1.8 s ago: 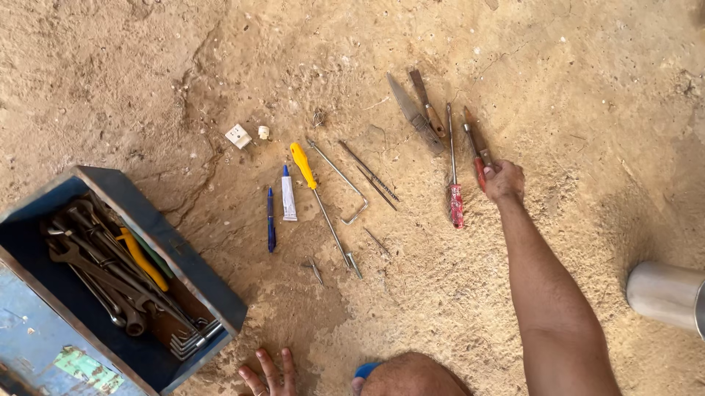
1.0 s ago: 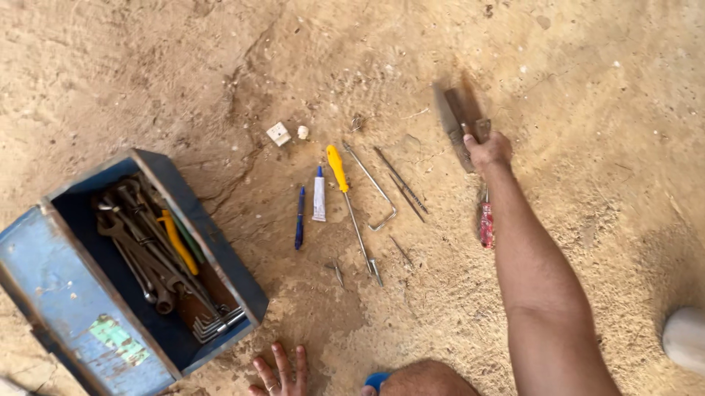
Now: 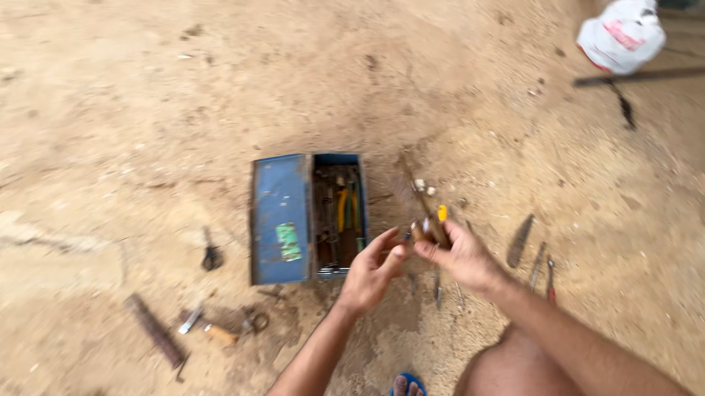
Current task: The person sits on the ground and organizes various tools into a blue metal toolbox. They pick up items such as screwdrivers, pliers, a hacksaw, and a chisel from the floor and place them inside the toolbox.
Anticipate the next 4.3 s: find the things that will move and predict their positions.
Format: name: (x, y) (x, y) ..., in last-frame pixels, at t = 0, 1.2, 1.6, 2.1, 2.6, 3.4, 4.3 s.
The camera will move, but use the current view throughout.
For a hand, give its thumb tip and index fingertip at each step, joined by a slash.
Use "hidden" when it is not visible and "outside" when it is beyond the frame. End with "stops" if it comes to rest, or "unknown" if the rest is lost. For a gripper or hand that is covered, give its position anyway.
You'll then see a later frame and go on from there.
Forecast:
rusty pointed knife with wooden handle: (422, 201) (333, 230) (326, 227) (326, 229) (345, 197) (400, 199) (461, 169)
putty knife with dark brown handle: (411, 217) (308, 252) (211, 306) (199, 329) (251, 265) (322, 239) (299, 231)
putty knife with orange wooden handle: (211, 329) (211, 329) (211, 329) (211, 332) (260, 249) (344, 240) (308, 241)
left hand: (398, 251)/(396, 235) (319, 270)/(322, 261) (236, 307)/(232, 311) (229, 327)/(226, 338) (280, 268)/(269, 275) (337, 263)/(341, 250) (311, 249)/(309, 245)
right hand: (421, 245)/(419, 235) (347, 269)/(348, 259) (341, 267)/(344, 258) (341, 269)/(345, 260) (350, 242)/(353, 231) (358, 247)/(372, 243) (408, 209)/(423, 212)

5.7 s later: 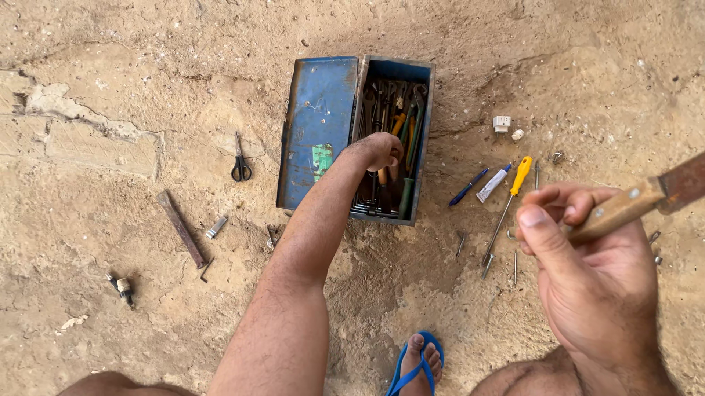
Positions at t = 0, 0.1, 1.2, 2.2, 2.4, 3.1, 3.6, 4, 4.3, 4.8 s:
rusty pointed knife with wooden handle: (659, 191) (654, 195) (505, 114) (415, 167) (412, 158) (365, 158) (365, 152) stops
left hand: (395, 165)/(402, 157) (395, 163)/(404, 159) (344, 216)/(344, 224) (310, 306)/(339, 257) (313, 284)/(348, 253) (309, 284)/(348, 256) (306, 279)/(347, 253) (331, 281)/(350, 249) (336, 299)/(354, 251) (327, 291)/(343, 255)
right hand: (536, 224)/(566, 218) (537, 227)/(565, 222) (475, 187)/(480, 188) (448, 199)/(463, 178) (458, 152)/(451, 145) (378, 141)/(369, 139) (367, 141)/(365, 142) (550, 213)/(551, 190) (551, 358)/(576, 344) (558, 308)/(587, 309)

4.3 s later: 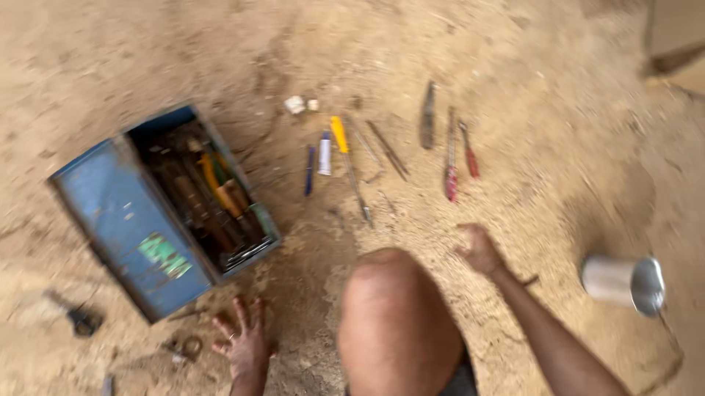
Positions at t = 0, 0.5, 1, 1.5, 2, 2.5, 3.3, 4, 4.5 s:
worn grey knife: (427, 116) (427, 116) (418, 100) (221, 146) (217, 218) (228, 206) stops
left hand: (277, 351)/(259, 299) (267, 351)/(256, 309) (255, 337)/(253, 309) (237, 357)/(248, 307) (241, 363)/(252, 308) (240, 362)/(252, 308) (270, 359)/(247, 315) outside outside
right hand: (450, 247)/(455, 223) (431, 208)/(446, 194) (421, 127)/(429, 125) (235, 102)/(227, 107) (193, 181)/(182, 190) (189, 191)/(156, 195) (290, 317)/(265, 285) outside outside

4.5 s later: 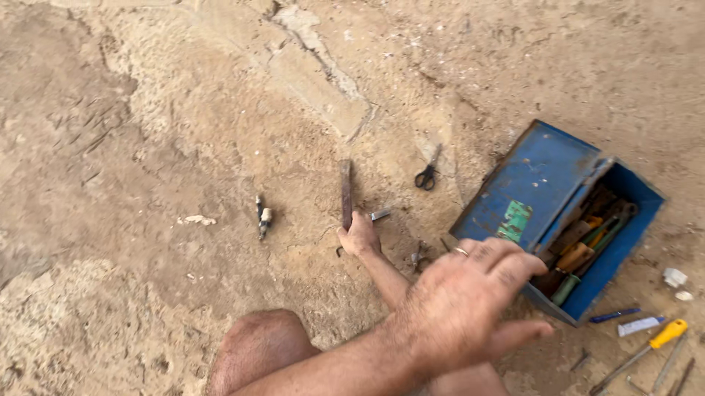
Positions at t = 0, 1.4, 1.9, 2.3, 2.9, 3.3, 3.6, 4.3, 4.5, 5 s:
flat rusty steel chisel: (346, 196) (476, 277) (518, 292) (524, 294) (539, 302) (564, 320) (586, 366) outside outside (674, 257)
left hand: (540, 335)/(533, 272) (484, 294)/(482, 284) (522, 313)/(522, 311) (526, 315)/(527, 309) (539, 323)/(537, 320) (559, 335)/(560, 333) (581, 371)/(589, 375) (467, 335)/(487, 279) (443, 302)/(477, 274) (448, 305)/(474, 276)
right hand: (337, 225)/(344, 224) outside/(543, 386) outside outside outside outside (578, 380)/(559, 363) outside outside (703, 267)/(689, 264)

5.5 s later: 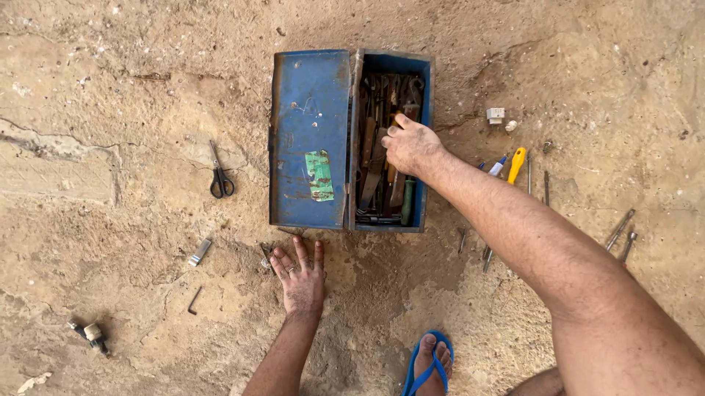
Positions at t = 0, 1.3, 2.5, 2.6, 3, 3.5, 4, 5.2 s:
flat rusty steel chisel: (401, 171) (372, 159) stops
pair of small black and metal fittings: (90, 334) (90, 334) (90, 334) (91, 333) (92, 307) (59, 365) (199, 354) (365, 281)
small rectangular silver metal piece: (199, 252) (199, 252) (199, 252) (199, 252) (199, 252) (207, 259) (320, 271) (376, 283)
left hand: (307, 278)/(317, 240) (296, 272)/(313, 232) (74, 324)/(46, 321) (100, 325)/(60, 332) (100, 313)/(90, 315) (42, 352)/(79, 327) (150, 326)/(215, 293) (328, 269)/(375, 261)
right hand: (407, 162)/(407, 160) (369, 162)/(370, 128) (403, 283)/(398, 253) (402, 285)/(396, 256) (339, 286)/(340, 264) (216, 256)/(201, 245) (342, 253)/(321, 234) (403, 293)/(386, 244)

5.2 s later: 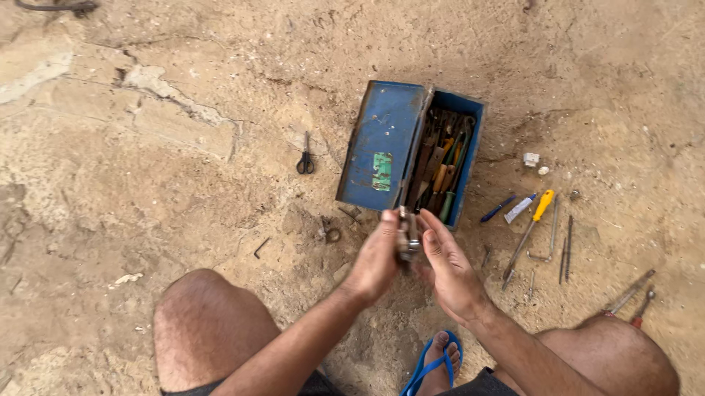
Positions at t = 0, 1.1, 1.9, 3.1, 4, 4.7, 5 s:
pair of small black and metal fittings: (405, 236) (548, 177) (469, 138) (461, 131) (448, 211) stops
small rectangular silver metal piece: (414, 234) (537, 154) (462, 139) (456, 135) hidden hidden hidden
left hand: (387, 208)/(414, 229) (300, 230)/(296, 186) (309, 250)/(301, 198) (311, 246)/(303, 196) (316, 248)/(308, 196) (293, 242)/(282, 193) (308, 214)/(297, 177)
right hand: (434, 237)/(425, 216) (554, 157)/(544, 134) (471, 133)/(471, 125) (461, 127)/(460, 124) (459, 217)/(441, 213) (580, 268)/(584, 263) (550, 241)/(538, 226)

